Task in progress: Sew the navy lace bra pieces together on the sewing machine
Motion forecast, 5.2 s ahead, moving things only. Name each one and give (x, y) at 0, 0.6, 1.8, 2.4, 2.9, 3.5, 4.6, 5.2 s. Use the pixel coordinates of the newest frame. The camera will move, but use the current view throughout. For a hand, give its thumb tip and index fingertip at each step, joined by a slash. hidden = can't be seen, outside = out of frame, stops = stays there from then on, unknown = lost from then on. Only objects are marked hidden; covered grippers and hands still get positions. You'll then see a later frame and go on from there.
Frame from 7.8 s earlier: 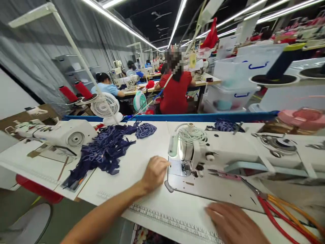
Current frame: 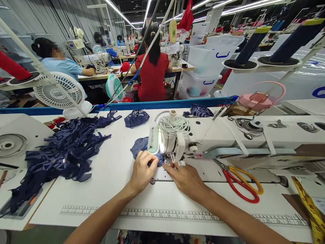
navy lace bra cup: (144, 150) (145, 150) (144, 150) (143, 147) (142, 145) (142, 144) (142, 145) (137, 157)
left hand: (156, 159)/(158, 165) (157, 162)/(159, 166) (150, 170)/(162, 166) (149, 168)/(162, 164) (152, 168)/(163, 163) (151, 164)/(162, 161) (151, 165)/(162, 161) (153, 163)/(154, 163)
right hand: (174, 169)/(164, 165) (174, 170)/(165, 165) (175, 168)/(163, 163) (180, 166)/(172, 166) (182, 167)/(175, 169) (181, 166)/(178, 166) (181, 165)/(178, 165) (175, 167)/(170, 164)

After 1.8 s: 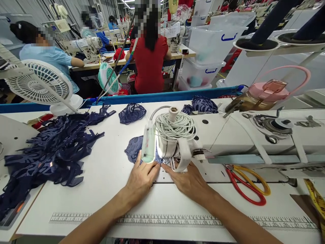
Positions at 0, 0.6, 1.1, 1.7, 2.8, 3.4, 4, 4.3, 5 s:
navy lace bra cup: (140, 150) (138, 146) (138, 144) (138, 144) (138, 145) (132, 159) (136, 187) (141, 195) (130, 137)
left hand: (147, 172)/(160, 167) (146, 171)/(160, 165) (149, 169)/(161, 164) (147, 166)/(160, 162) (148, 166)/(160, 162) (150, 165)/(151, 165) (144, 190)/(145, 193) (146, 193)/(149, 194) (131, 124)/(130, 123)
right hand: (174, 169)/(161, 163) (180, 168)/(171, 167) (182, 168)/(175, 170) (181, 169)/(177, 169) (181, 167)/(178, 167) (175, 170)/(169, 167) (150, 195)/(147, 195) (154, 192)/(155, 199) (153, 173)/(155, 178)

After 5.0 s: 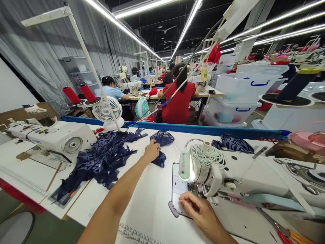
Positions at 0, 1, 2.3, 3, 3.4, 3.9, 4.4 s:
navy lace bra cup: (158, 159) outside outside (175, 226) (175, 223) (176, 220) (177, 220)
navy lace bra cup: (162, 138) (179, 231) (166, 213) hidden hidden hidden hidden
left hand: (161, 148)/(160, 147) (166, 228)/(167, 233) (159, 233)/(164, 233) (186, 193)/(187, 198) (185, 191)/(185, 195) stops
right hand: (181, 200)/(181, 207) (185, 225)/(188, 234) (174, 237)/(165, 235) (192, 202)/(191, 197) (193, 193)/(192, 201) (196, 205)/(193, 197) (197, 204)/(191, 194)

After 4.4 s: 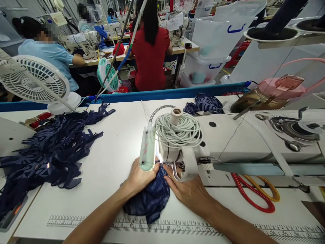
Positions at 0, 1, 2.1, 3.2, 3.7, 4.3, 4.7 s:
navy lace bra cup: (150, 197) (149, 191) (150, 188) (144, 192) (174, 231) outside (145, 238)
right hand: (169, 175)/(164, 166) (169, 174)/(164, 170) (186, 167)/(178, 170) (171, 180)/(164, 179) (165, 219)/(170, 218) (193, 223)/(196, 235) (171, 212)/(172, 213)

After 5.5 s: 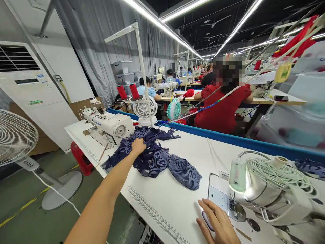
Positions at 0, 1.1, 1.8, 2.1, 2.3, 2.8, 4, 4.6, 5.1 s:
navy bra band with straps: (137, 144) outside outside outside outside outside outside outside outside
left hand: (147, 143)/(145, 140) outside outside outside outside outside outside outside outside
right hand: (201, 221)/(199, 201) outside outside outside outside outside outside outside outside

